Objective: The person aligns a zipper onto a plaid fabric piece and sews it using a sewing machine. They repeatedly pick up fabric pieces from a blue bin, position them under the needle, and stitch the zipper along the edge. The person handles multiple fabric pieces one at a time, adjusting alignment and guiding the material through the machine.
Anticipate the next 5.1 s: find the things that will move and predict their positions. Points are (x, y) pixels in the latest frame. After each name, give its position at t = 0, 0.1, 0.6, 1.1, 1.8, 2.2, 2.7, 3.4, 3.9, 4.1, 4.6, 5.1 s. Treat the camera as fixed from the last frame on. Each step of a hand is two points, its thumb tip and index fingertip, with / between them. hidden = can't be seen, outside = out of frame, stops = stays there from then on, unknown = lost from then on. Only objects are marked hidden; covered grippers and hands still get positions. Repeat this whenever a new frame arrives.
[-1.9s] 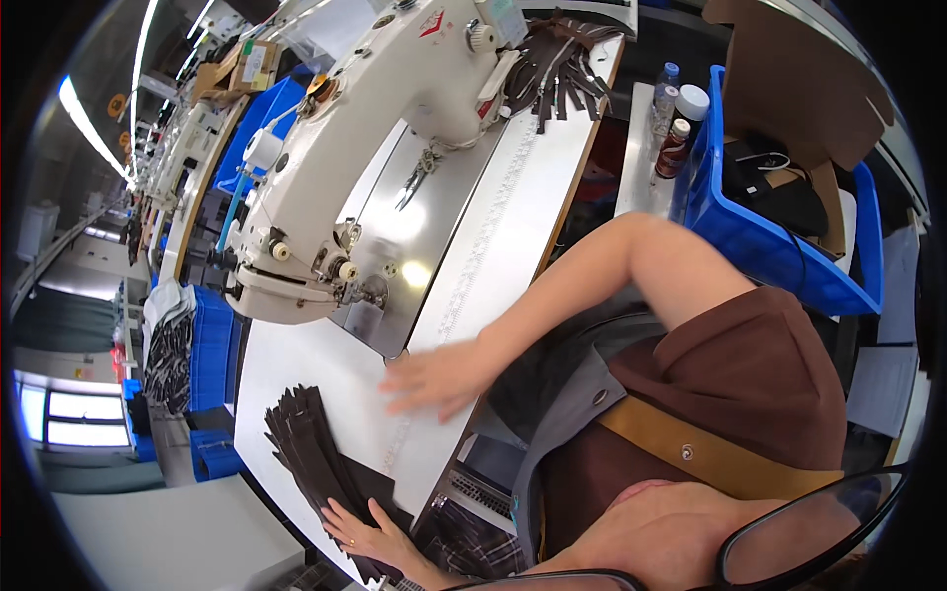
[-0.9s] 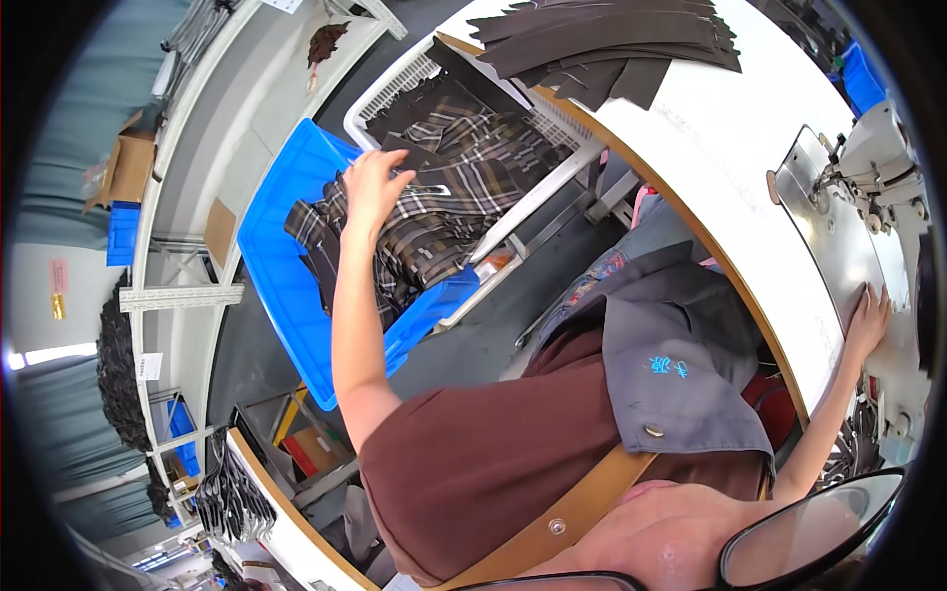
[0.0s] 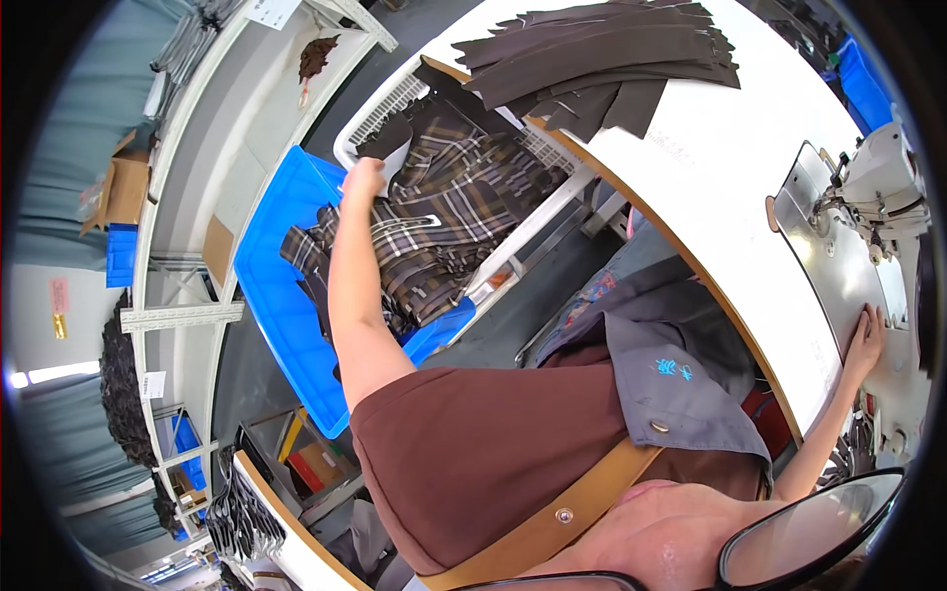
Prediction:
plaid fabric panel with zipper slot: (422, 229) (422, 229) (422, 229) (422, 229) (411, 214) (418, 214) (436, 202) (752, 267) (846, 213) (798, 225) (760, 240) (769, 238)
dark brown fabric strip: (392, 142) (398, 131) (570, 35) (573, 59) stops
left hand: (388, 177)/(382, 163) (380, 139)/(383, 130) outside (463, 65)/(453, 76) (479, 213)/(472, 199) (494, 216)/(483, 191) (437, 152)/(435, 150) unknown
right hand: (868, 314)/(872, 304) (869, 323)/(872, 312) (865, 316)/(868, 309) (861, 316)/(872, 297) (856, 309)/(864, 292) (855, 305)/(861, 290) (858, 304)/(864, 289) (808, 224)/(799, 181) (823, 251)/(822, 211) (771, 299)/(778, 267) (763, 280)/(766, 253) (797, 243)/(799, 224)

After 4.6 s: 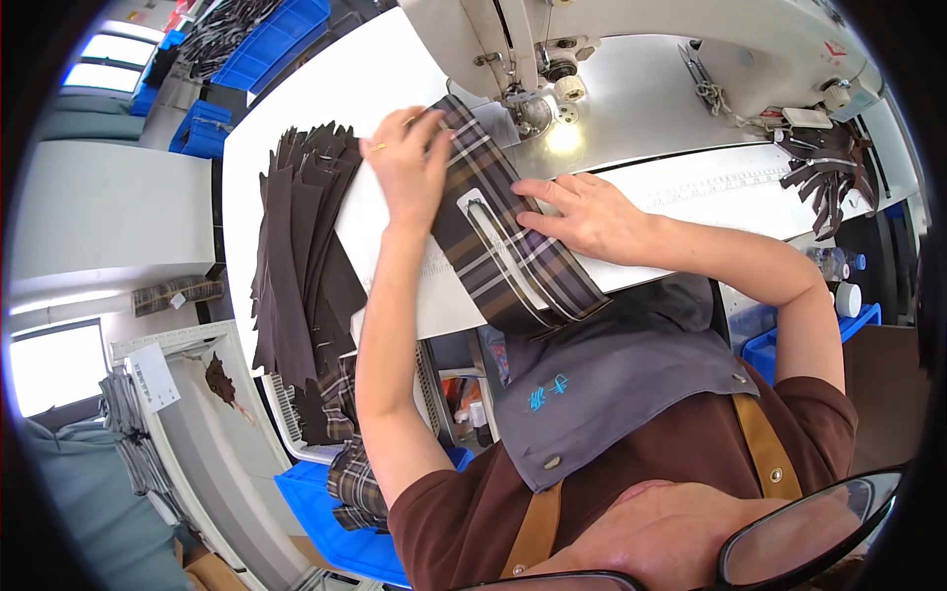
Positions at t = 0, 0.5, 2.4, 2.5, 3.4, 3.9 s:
plaid fabric panel with zipper slot: (503, 229) (509, 209) (541, 205) (542, 205) (550, 191) (555, 214)
dark brown metal-toothed zipper: hidden hidden (823, 161) (827, 160) (587, 269) (568, 212)
left hand: (448, 133)/(437, 115) (437, 106)/(433, 100) (502, 167)/(501, 140) (503, 169)/(503, 140) (589, 320)/(609, 304) (521, 192)/(524, 178)
right hand: (554, 228)/(528, 213) (540, 154)/(520, 144) (848, 152)/(841, 137) (852, 148)/(844, 130) (601, 225)/(576, 203) (570, 145)/(559, 137)

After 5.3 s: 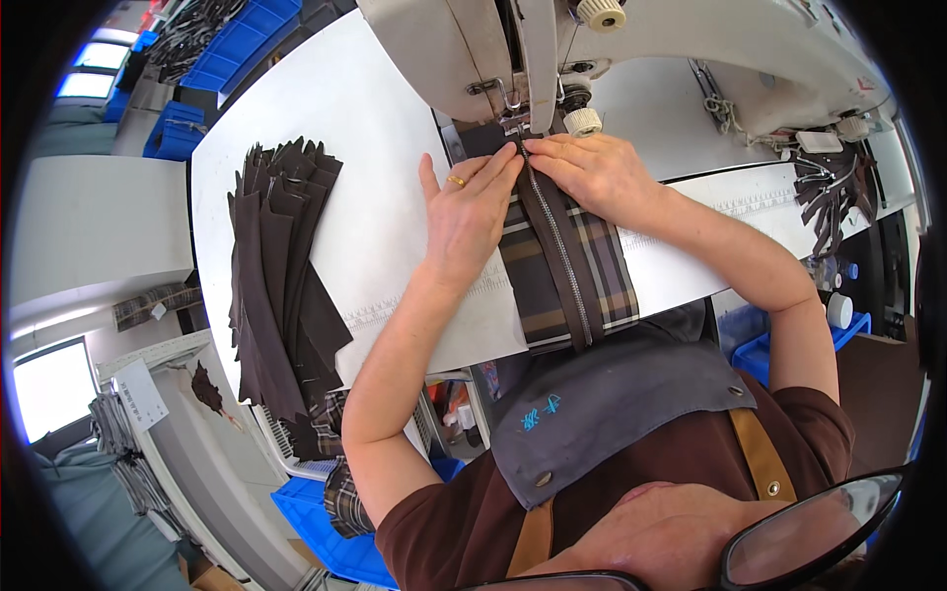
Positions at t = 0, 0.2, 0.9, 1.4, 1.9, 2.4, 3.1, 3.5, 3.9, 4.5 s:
plaid fabric panel with zipper slot: (562, 244) (563, 242) (541, 215) (547, 220) (544, 238) (551, 244) (573, 250) (580, 252) stops
dark brown fabric strip: (269, 300) (269, 300) (269, 300) (237, 292) (474, 305) (483, 300) (511, 268) (512, 265) stops
left hand: (507, 185)/(517, 160) (508, 188)/(515, 158) (426, 210)/(422, 186) (168, 228)/(168, 222) (424, 288)/(437, 253) (449, 246)/(465, 210) (497, 195)/(517, 159) (494, 187)/(513, 154) (517, 201)/(529, 158) (511, 206)/(527, 159)
right hand: (556, 174)/(540, 156) (555, 174)/(540, 155) (557, 170)/(544, 141) (554, 167)/(543, 139) (543, 173)/(537, 144) (544, 181)/(537, 149) (543, 186)/(539, 155) (542, 187)/(538, 155) (542, 184)/(536, 146) (546, 187)/(532, 131)

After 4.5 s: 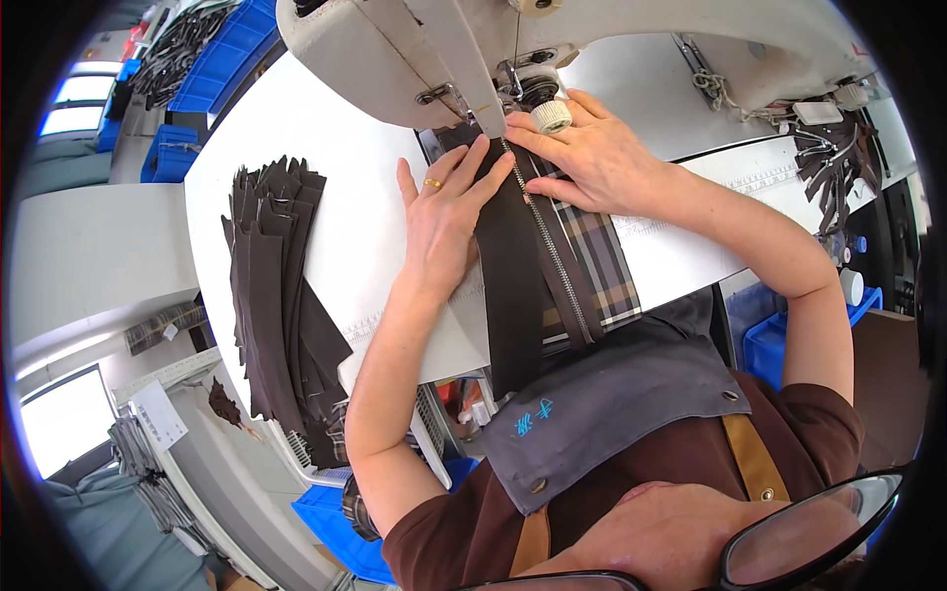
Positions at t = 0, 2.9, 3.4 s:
plaid fabric panel with zipper slot: (577, 248) (574, 228) (577, 231)
right hand: (533, 184)/(512, 128) (801, 93)/(775, 64) (553, 145)/(509, 123)

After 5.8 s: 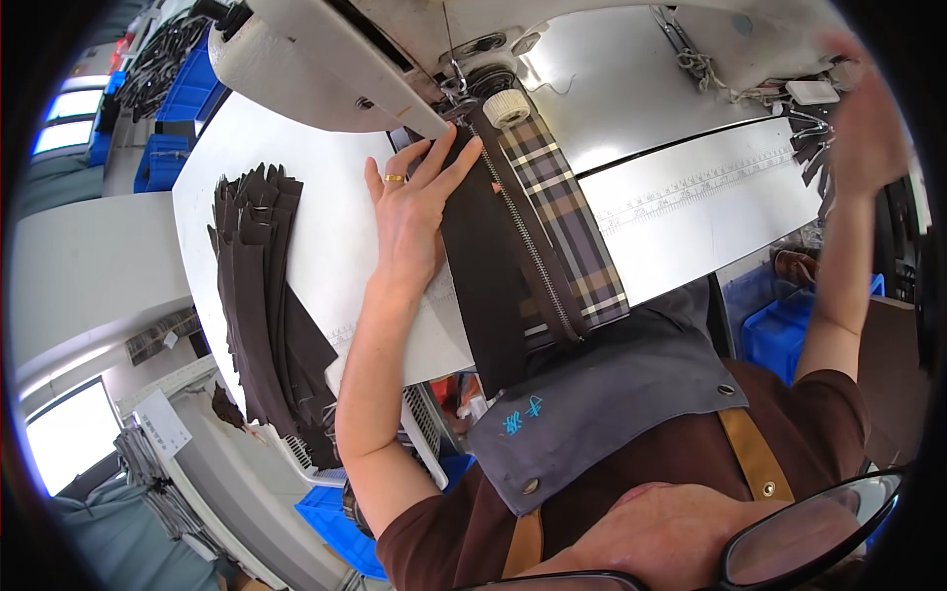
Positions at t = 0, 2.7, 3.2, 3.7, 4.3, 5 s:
left hand: (474, 194)/(478, 144) (486, 197)/(474, 145) (478, 191)/(481, 140) (484, 197)/(481, 144) (482, 196)/(479, 144) (496, 201)/(486, 147)
right hand: (824, 55)/(808, 18) (790, 69)/(791, 29) (519, 133)/(473, 119) (533, 96)/(543, 91) (526, 93)/(531, 86) (550, 79)/(561, 74)

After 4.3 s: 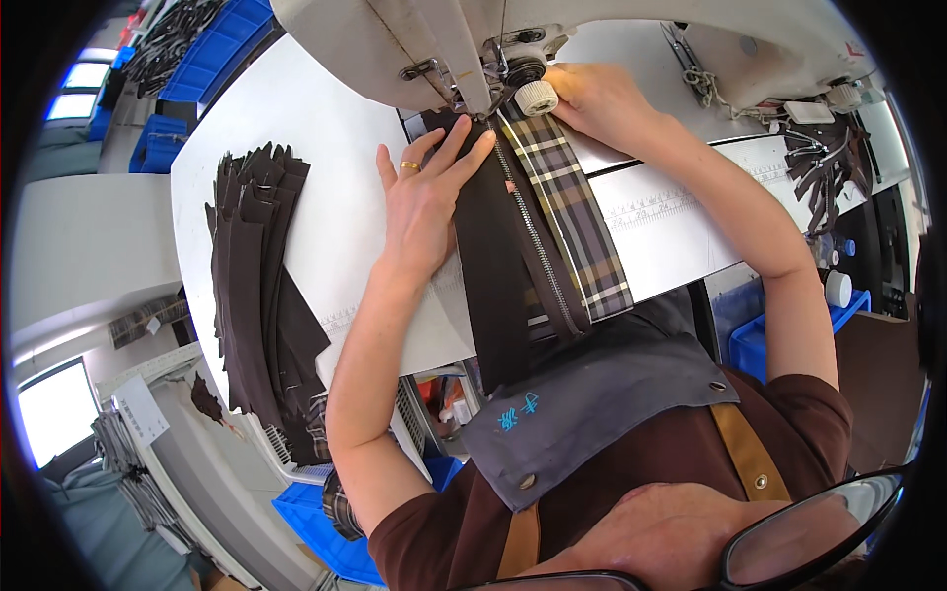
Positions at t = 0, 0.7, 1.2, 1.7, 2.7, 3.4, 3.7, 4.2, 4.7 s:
dark brown metal-toothed zipper: (533, 229) (534, 228) (535, 228) (538, 229) (536, 231) (537, 231) (543, 228) (550, 242) (550, 244)
dark brown fabric strip: (494, 259) (498, 256) (498, 256) (500, 241) (496, 242) (494, 234) (497, 241) (504, 251) (499, 244)
left hand: (488, 191)/(491, 140) (502, 197)/(498, 143) (486, 192)/(496, 145) (506, 325)/(528, 285) (490, 322)/(518, 293) (515, 305)/(512, 285) (508, 315)/(524, 294) (519, 321)/(535, 301) (509, 329)/(531, 301)
right hand: (539, 95)/(544, 89) (564, 84)/(574, 80) (534, 140)/(500, 125) (599, 248)/(585, 227) (522, 131)/(501, 107) (597, 310)/(573, 305) (598, 310)/(563, 307) (597, 315)/(560, 315) (603, 331)/(584, 329)

